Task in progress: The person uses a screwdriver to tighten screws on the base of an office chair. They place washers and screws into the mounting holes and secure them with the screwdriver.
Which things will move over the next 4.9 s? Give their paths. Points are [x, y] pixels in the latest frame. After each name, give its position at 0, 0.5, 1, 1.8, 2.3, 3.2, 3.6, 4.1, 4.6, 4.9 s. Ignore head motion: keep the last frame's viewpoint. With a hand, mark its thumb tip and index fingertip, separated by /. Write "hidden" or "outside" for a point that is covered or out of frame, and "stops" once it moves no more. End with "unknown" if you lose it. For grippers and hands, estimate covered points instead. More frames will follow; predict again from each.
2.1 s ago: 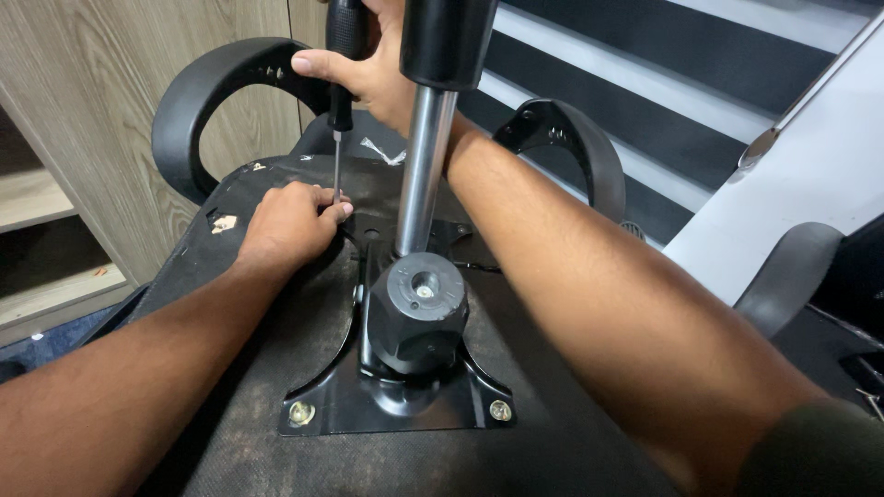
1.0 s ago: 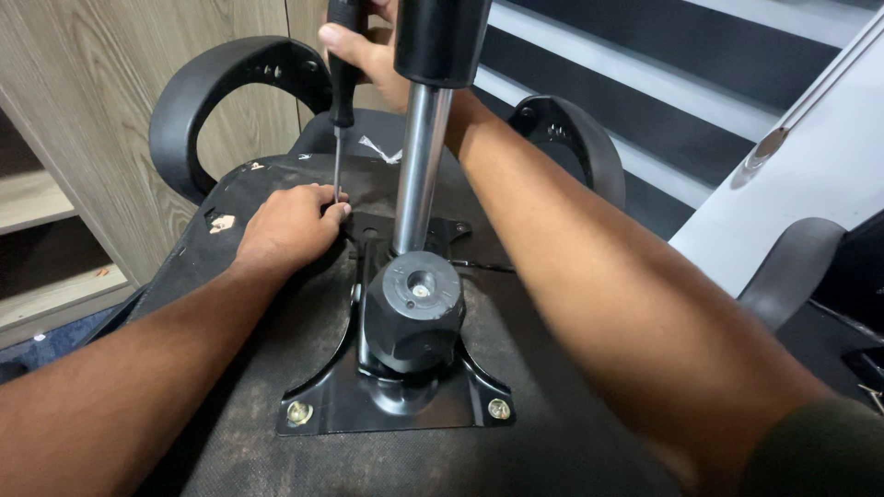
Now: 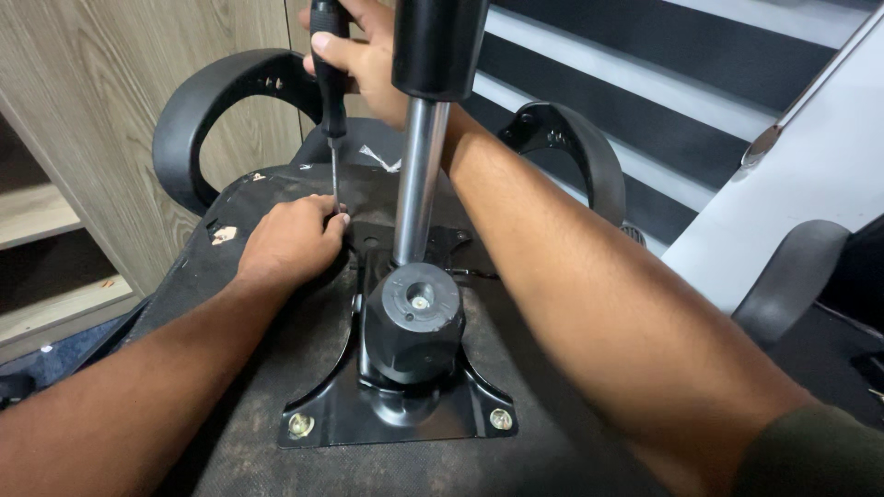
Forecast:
left hand: [341, 218]/[340, 210] [341, 220]/[341, 211] [342, 222]/[338, 214] [342, 221]/[340, 213] [342, 220]/[340, 213] [340, 223]/[342, 216] [347, 219]/[329, 191] [348, 213]/[334, 194] stops
right hand: [313, 38]/[305, 14] [315, 36]/[312, 14] [313, 40]/[316, 14] [292, 43]/[295, 12] [311, 37]/[303, 22] [298, 50]/[319, 24] [308, 43]/[298, 4] [309, 33]/[301, 16] [310, 38]/[308, 22] [315, 58]/[323, 23]

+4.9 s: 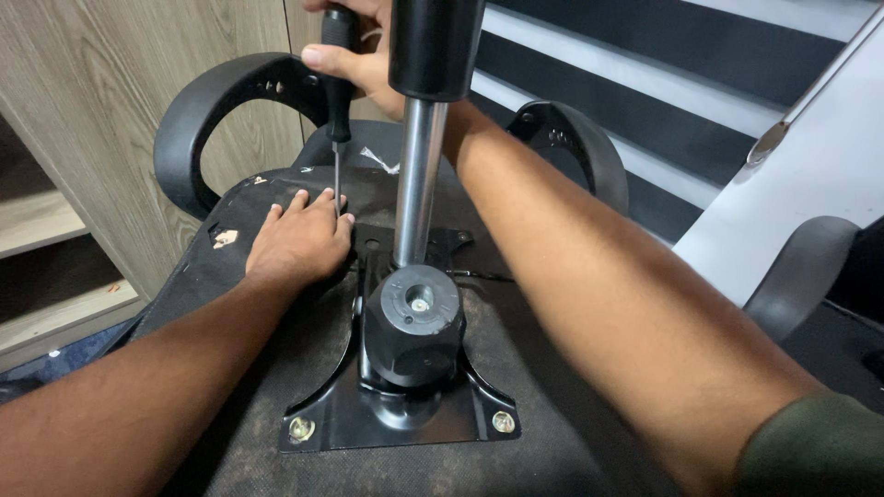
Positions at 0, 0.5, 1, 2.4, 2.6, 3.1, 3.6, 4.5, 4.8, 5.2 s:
right hand: [313, 59]/[320, 24] [302, 58]/[296, 4] [311, 48]/outside [291, 50]/[299, 15] [307, 36]/[303, 5] [295, 45]/[308, 19] [288, 51]/[301, 14] [304, 51]/[292, 4] [282, 64]/[289, 19] [306, 62]/outside

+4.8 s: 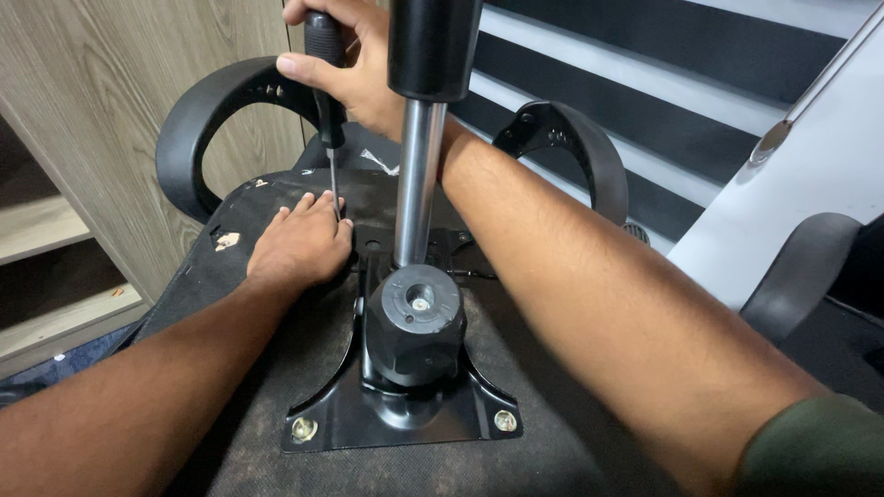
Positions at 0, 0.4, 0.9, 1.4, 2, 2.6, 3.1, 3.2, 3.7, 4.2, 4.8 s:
right hand: [281, 67]/[288, 22] [305, 64]/[297, 2] [313, 54]/outside [309, 61]/[295, 3] [304, 67]/[285, 0] [305, 54]/[301, 15] [288, 59]/[302, 24] [290, 46]/[293, 14] [295, 49]/[315, 30] [296, 51]/[311, 23] [300, 60]/[311, 25]

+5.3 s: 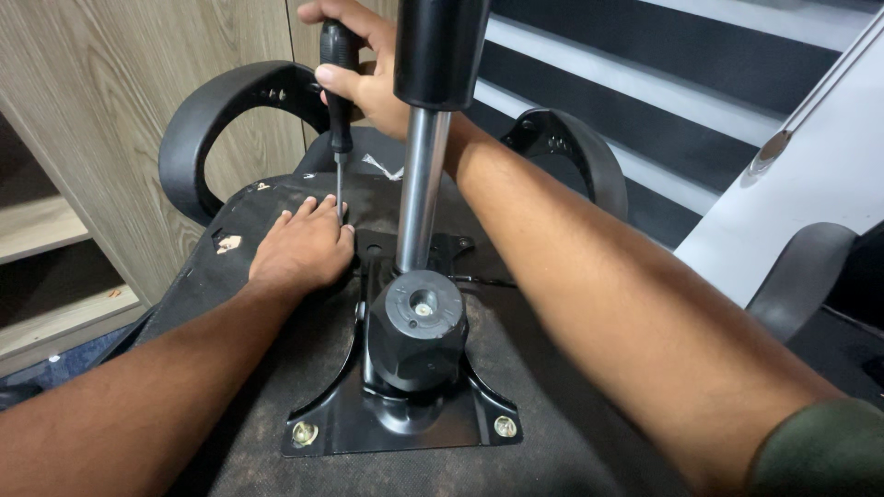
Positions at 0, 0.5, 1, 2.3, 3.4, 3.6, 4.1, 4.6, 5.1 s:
left hand: [345, 229]/[335, 204] [344, 227]/[333, 202] [344, 227]/[335, 201] [365, 241]/[344, 202] [348, 229]/[349, 211] stops
right hand: [318, 77]/[309, 16] [330, 61]/[322, 16] [295, 60]/[313, 23] [331, 81]/[340, 8] [335, 79]/[330, 11] [336, 84]/[313, 13] [314, 85]/[336, 23] [310, 79]/[300, 29] [306, 62]/[298, 11]

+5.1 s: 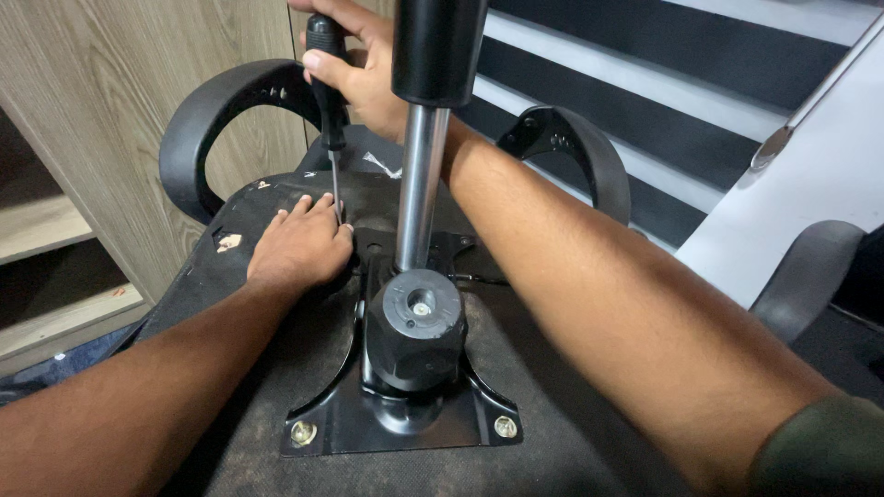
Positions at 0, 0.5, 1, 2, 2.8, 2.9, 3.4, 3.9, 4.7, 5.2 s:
black-handled screwdriver: [331, 117] [336, 116] [336, 118] [338, 119] [339, 117] [338, 117] [347, 119] stops
right hand: [306, 61]/[297, 10] [317, 65]/[299, 3] [307, 69]/[309, 17] [294, 84]/[300, 14] [309, 50]/[309, 1] [316, 45]/outside [324, 56]/[324, 10] [315, 71]/[328, 23] [342, 66]/[334, 16] [310, 71]/[314, 10]

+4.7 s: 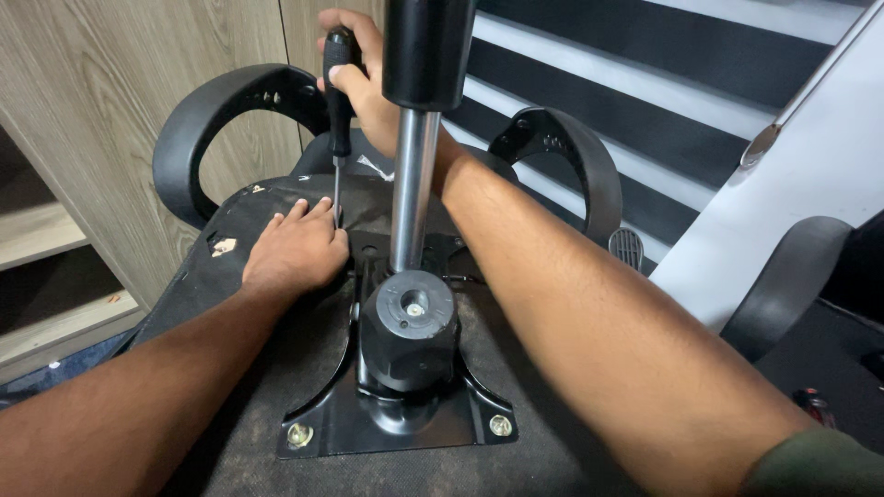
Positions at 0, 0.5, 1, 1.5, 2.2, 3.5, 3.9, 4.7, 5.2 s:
black-handled screwdriver: [340, 124] [334, 127] [328, 125] [330, 123] [336, 126] [323, 127] stops
right hand: [330, 71]/[322, 22] [298, 76]/[302, 16] [302, 81]/[292, 19] [308, 78]/[300, 21] [302, 79]/[310, 32] [294, 76]/[290, 27] [286, 76]/[279, 27] [296, 91]/[272, 24] [292, 84]/[284, 20]

